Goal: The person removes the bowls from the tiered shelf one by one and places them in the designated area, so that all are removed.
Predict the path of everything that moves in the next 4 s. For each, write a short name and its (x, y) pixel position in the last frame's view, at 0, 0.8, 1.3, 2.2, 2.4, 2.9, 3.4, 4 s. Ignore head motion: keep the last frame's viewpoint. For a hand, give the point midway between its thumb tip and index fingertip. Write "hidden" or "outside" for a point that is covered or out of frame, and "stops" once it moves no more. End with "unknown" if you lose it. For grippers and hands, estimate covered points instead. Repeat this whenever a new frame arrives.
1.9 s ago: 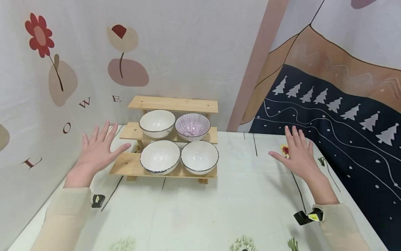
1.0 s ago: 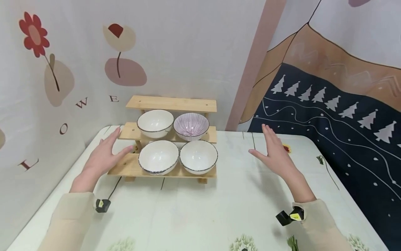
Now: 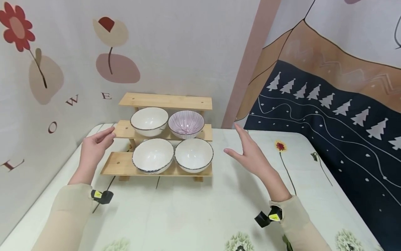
right hand: (224, 136) (213, 142) (208, 145) (201, 152) (200, 152) (201, 151) stops

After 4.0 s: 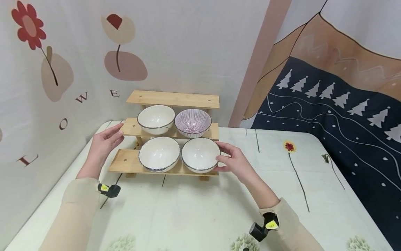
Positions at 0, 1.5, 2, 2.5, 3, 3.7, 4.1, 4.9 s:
white bowl with dark rim: (200, 155) (210, 156) (216, 156) (222, 154) (229, 153) (236, 151) (239, 150) (244, 147)
right hand: (210, 150) (220, 151) (225, 150) (231, 149) (238, 148) (245, 146) (249, 146) (252, 145)

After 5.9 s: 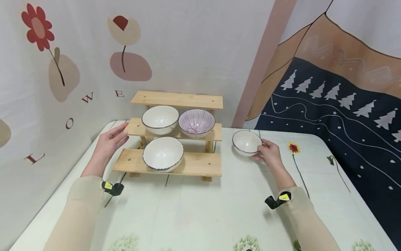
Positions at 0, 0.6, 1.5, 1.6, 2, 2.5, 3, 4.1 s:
right hand: (255, 143) (255, 143) (255, 143) (255, 144) (256, 145) (256, 149) (252, 154) (245, 159)

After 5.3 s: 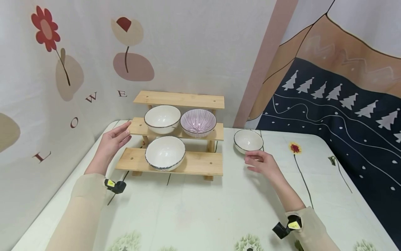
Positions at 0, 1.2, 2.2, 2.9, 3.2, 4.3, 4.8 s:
right hand: (240, 157) (234, 152) (220, 149) (205, 151) (199, 151) (179, 152) (175, 153)

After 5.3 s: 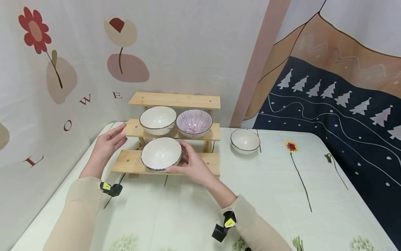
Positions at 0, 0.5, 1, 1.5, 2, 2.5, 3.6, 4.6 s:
white bowl with blue pattern: (162, 154) (161, 154) (161, 154) (161, 155) (164, 157) (168, 160) (175, 162) (188, 164)
right hand: (167, 154) (165, 152) (167, 151) (168, 151) (172, 153) (176, 155) (183, 157) (196, 158)

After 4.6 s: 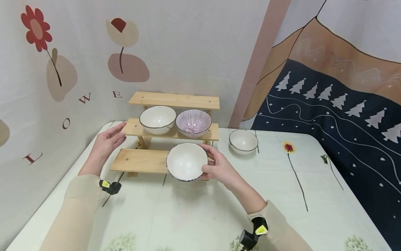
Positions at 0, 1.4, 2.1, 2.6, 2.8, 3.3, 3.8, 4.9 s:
white bowl with blue pattern: (187, 162) (209, 163) (224, 162) (234, 160) (236, 159) (244, 156) (254, 151) (271, 143)
right hand: (195, 157) (217, 159) (231, 159) (241, 158) (244, 157) (251, 155) (261, 149) (277, 144)

